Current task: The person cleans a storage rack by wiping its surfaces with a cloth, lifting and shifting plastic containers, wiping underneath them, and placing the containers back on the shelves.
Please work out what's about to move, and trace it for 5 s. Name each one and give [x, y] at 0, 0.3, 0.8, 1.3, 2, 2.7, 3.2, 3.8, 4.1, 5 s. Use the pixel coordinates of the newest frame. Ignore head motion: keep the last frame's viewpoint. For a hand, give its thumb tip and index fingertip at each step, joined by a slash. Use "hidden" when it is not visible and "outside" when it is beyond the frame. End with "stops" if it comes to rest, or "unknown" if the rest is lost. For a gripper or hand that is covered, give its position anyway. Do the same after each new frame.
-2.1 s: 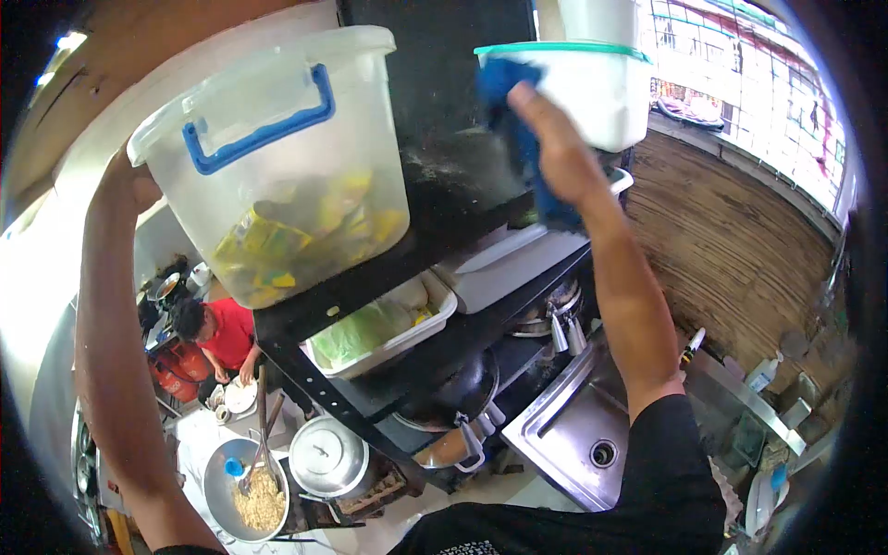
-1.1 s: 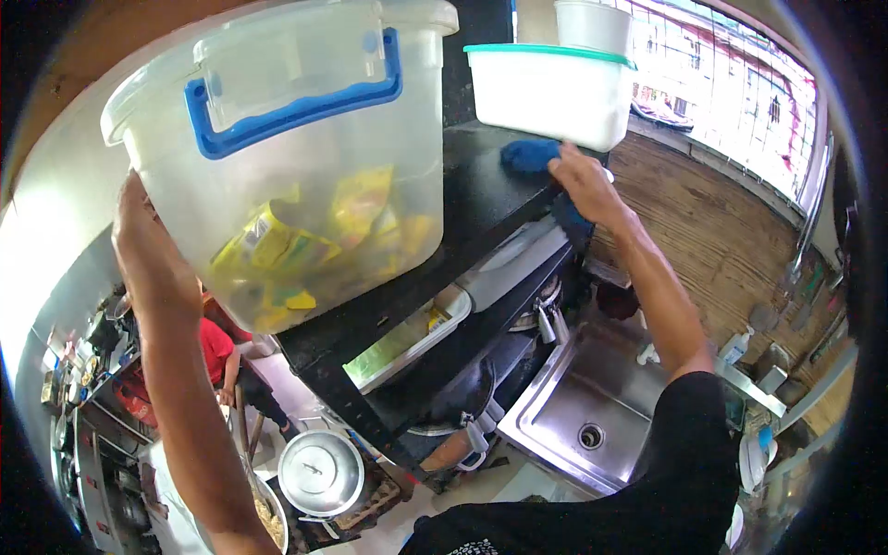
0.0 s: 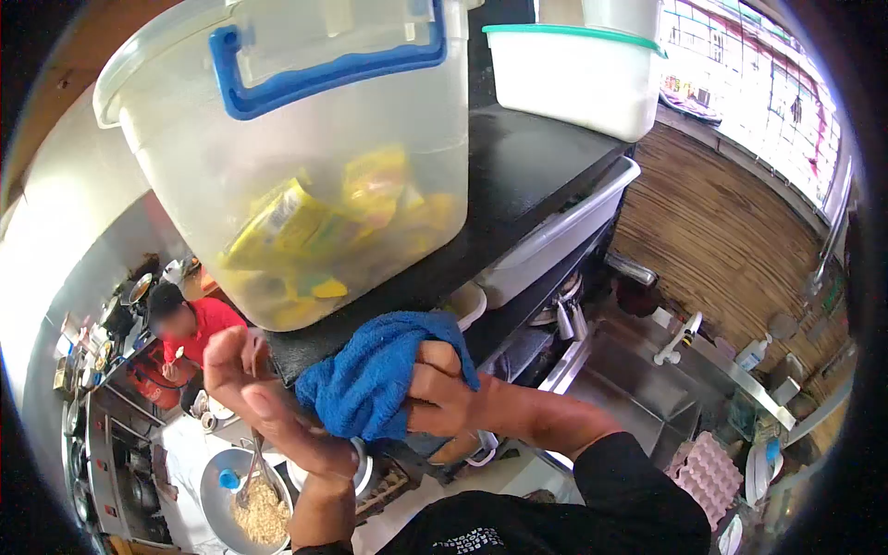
blue cloth: [372, 372] [544, 244] [512, 184] [576, 181] hidden hidden [565, 200] [444, 131] [475, 143] [554, 146]
left hand: [245, 398]/[224, 332] [380, 398]/[268, 374] [359, 391]/[279, 376] [388, 397]/[314, 369] [375, 401]/[331, 358] [393, 395]/[314, 361] [374, 402]/[300, 372] [352, 412]/[266, 396] [357, 418]/[281, 409] [360, 400]/[291, 373]
right hand: [392, 408]/[371, 395] [548, 247]/[573, 215] [519, 209]/[520, 184] [542, 164]/[536, 164] [562, 160]/[557, 160] [584, 165]/[572, 163] [509, 169]/[486, 162] [446, 145]/[442, 154] [407, 136]/[410, 148] [559, 151]/[557, 145]

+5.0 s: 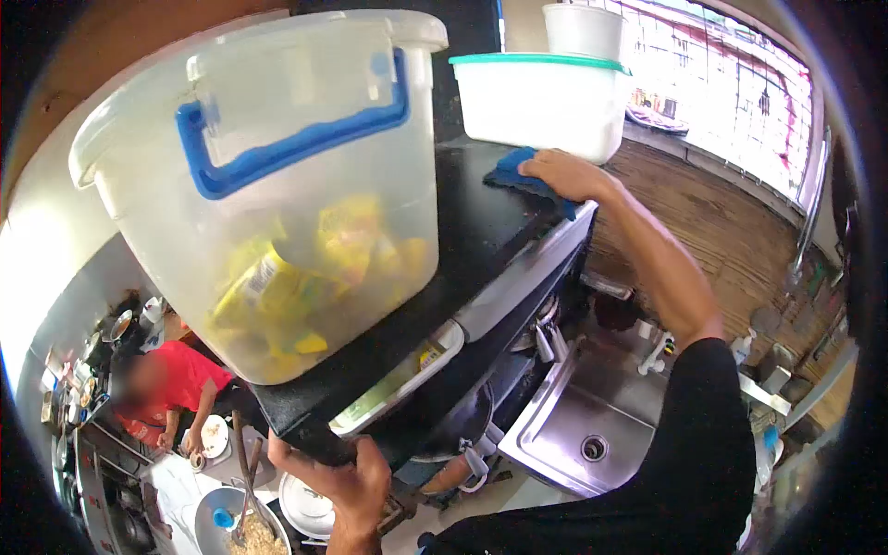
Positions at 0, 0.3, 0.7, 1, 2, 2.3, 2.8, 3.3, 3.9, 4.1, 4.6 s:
blue cloth: [522, 176] [492, 255] [559, 201] [521, 240] [456, 406] [488, 431] [513, 252] [536, 227] [550, 200] [520, 217] [523, 216]
left hand: [346, 440]/[278, 419] [347, 443]/[278, 422] [348, 438]/[281, 416] [347, 439]/[280, 416] [350, 429]/[281, 413] [362, 464]/[277, 441] [361, 447]/[293, 429] [364, 451]/[299, 431] [360, 449]/[291, 434] stops
right hand: [527, 182]/[525, 175] [507, 247]/[500, 231] [579, 155]/[568, 173] [491, 238]/[502, 248] [452, 416]/[460, 412] [511, 415]/[501, 389] [487, 259]/[482, 258] [522, 240]/[505, 241] [552, 188]/[540, 203] [520, 211]/[516, 219] [524, 217]/[528, 213]

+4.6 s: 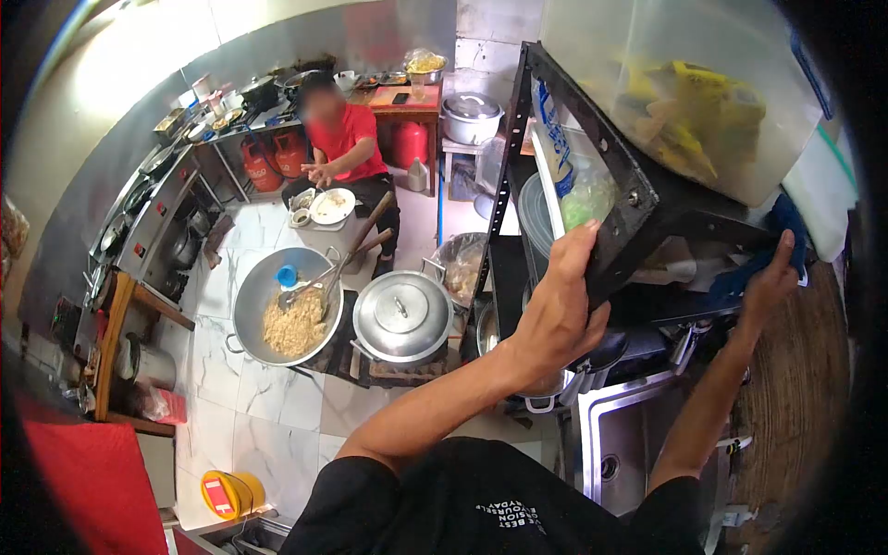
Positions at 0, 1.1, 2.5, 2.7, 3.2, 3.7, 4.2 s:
blue cloth: [777, 236] [777, 239] [792, 234] [772, 224] [760, 197] [725, 145] [749, 218]
left hand: [593, 298]/[591, 227] [383, 488]/[386, 491] [585, 295]/[587, 250] [578, 294]/[577, 234] [560, 306]/[537, 245] [510, 308]/[502, 297] [549, 321]/[551, 303]
right hand: [782, 236]/[778, 238] [778, 245]/[781, 240] [799, 220]/[792, 236] [783, 220]/[778, 240] [750, 193]/[729, 160] [715, 128]/[712, 142] [723, 152]/[708, 157]

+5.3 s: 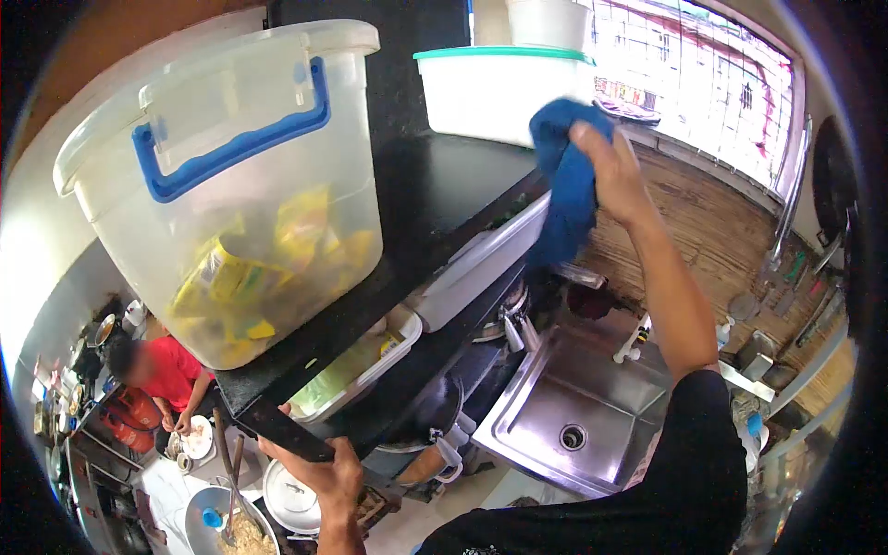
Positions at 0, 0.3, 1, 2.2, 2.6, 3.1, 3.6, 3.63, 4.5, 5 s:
blue cloth: [566, 169] [458, 184] [528, 161] [591, 198] [600, 109] [600, 118] [591, 157] [590, 157] [575, 159] [580, 162]
white container with green lid: [505, 94] [505, 94] [505, 94] [505, 94] [505, 94] [527, 98] [526, 100] [526, 102] [502, 101] [489, 109]
left hand: [328, 439]/[281, 410] [323, 434]/[278, 410] [328, 443]/[280, 411] [323, 436]/[275, 419] [471, 444]/[376, 406] [547, 35]/[527, 43] [520, 37]/[517, 47] [520, 37]/[518, 46] [470, 27]/[480, 40] [454, 22]/[457, 47]
right hand: [577, 120]/[559, 129] [460, 166]/[480, 185] [528, 150]/[530, 170] [626, 163]/[602, 160] [597, 78]/[594, 69] [602, 73]/[600, 87] [590, 120]/[585, 134] [589, 119]/[584, 133] [557, 126]/[558, 136] [589, 120]/[576, 133]

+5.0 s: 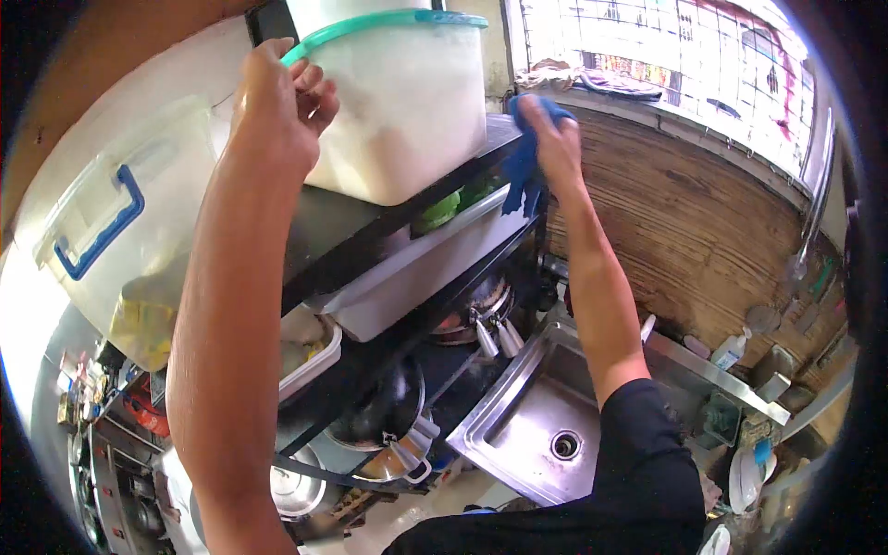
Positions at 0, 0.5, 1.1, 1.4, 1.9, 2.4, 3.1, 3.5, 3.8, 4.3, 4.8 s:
blue cloth: [529, 150] [497, 159] [494, 152] [523, 136] [506, 150] [545, 124] [501, 183] [392, 295] [336, 282] [408, 248] [518, 159]
left hand: [291, 37]/[306, 59] [441, 233]/[432, 203] [204, 426]/[174, 409] [203, 408]/[151, 410] [200, 418]/[154, 409] [216, 422]/[150, 411] [220, 478]/[168, 445] [227, 469]/[184, 436] [237, 460]/[185, 427] [234, 438]/[184, 414] [236, 419]/[189, 409]
right hand: [533, 97]/[524, 116] [490, 135]/[500, 141] [489, 140]/[501, 151] [520, 113]/[526, 124] [501, 139]/[505, 141] [534, 125]/[533, 120] [485, 179]/[517, 188] [387, 284]/[433, 306] [321, 286]/[333, 255] [404, 242]/[403, 231] [499, 128]/[492, 124]

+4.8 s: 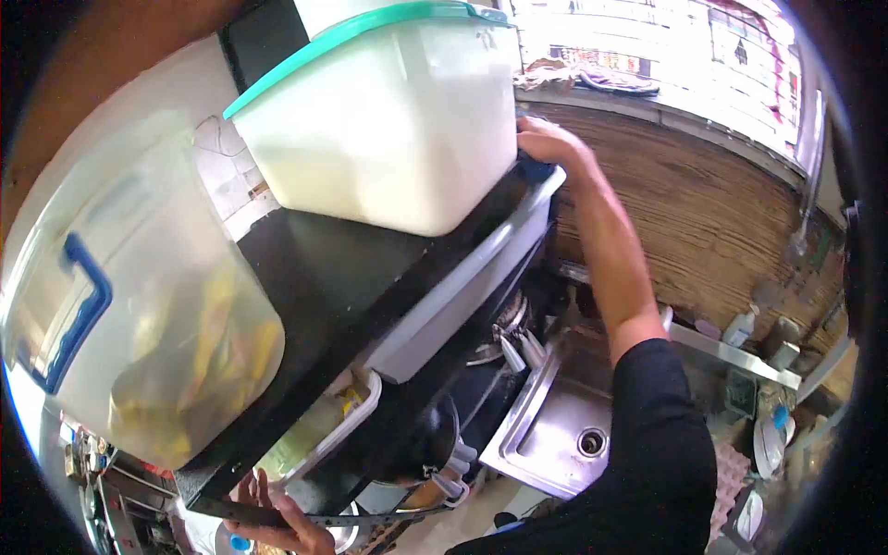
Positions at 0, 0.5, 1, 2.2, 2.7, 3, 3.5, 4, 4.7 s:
blue cloth: [533, 166] [516, 151] [517, 141] [548, 132] [499, 234] [490, 238] [496, 307] [508, 300] [384, 473]
left hand: [283, 499]/[223, 495] [283, 486]/[217, 495] [276, 479]/[231, 489] [278, 494]/[228, 489] [273, 493]/[226, 492] [276, 492]/[229, 492] [273, 492]/[223, 493] [276, 490]/[226, 487] [284, 501]/[228, 490]
right hand: [512, 135]/[502, 131] [467, 132]/[467, 133] [479, 132]/[483, 131] [544, 114]/[536, 126] [467, 251]/[463, 247] [451, 284]/[453, 281] [474, 322]/[480, 300] [512, 291]/[504, 286] [373, 495]/[365, 479]

